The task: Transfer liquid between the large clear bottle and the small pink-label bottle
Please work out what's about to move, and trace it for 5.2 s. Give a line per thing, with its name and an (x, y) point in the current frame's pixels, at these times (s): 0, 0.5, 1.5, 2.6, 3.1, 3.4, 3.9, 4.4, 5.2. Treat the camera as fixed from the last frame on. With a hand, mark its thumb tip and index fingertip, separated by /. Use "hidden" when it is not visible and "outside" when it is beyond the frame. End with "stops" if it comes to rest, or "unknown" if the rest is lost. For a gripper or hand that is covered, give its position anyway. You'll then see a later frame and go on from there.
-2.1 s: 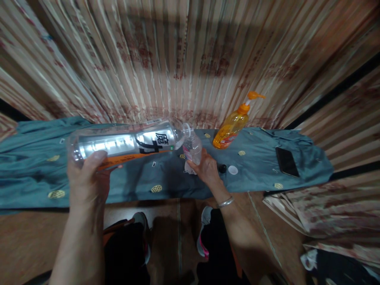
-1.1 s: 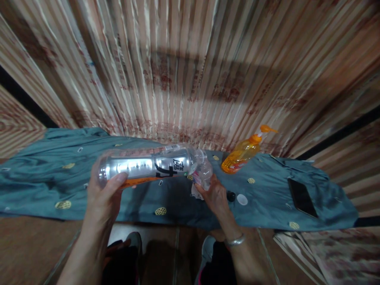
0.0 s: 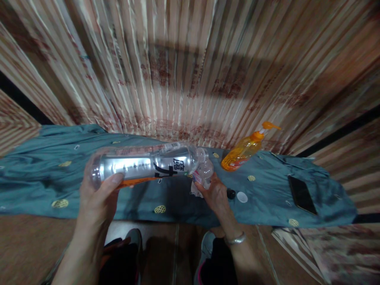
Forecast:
left hand: (129, 173)/(106, 152) (128, 173)/(107, 152) (128, 173)/(109, 152) (132, 178)/(105, 153) (128, 179)/(104, 153) (128, 179)/(104, 153) (126, 179)/(104, 153) (125, 179)/(103, 154) (124, 182)/(104, 153)
right hand: (197, 180)/(204, 172) (197, 180)/(204, 171) (197, 180)/(205, 173) (195, 175)/(207, 163) stops

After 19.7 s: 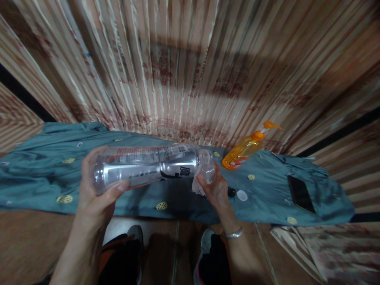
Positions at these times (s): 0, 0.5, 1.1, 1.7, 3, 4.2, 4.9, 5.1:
left hand: (130, 182)/(104, 150) (131, 182)/(105, 150) (131, 183)/(105, 150) (131, 180)/(105, 148) (116, 176)/(103, 151) stops

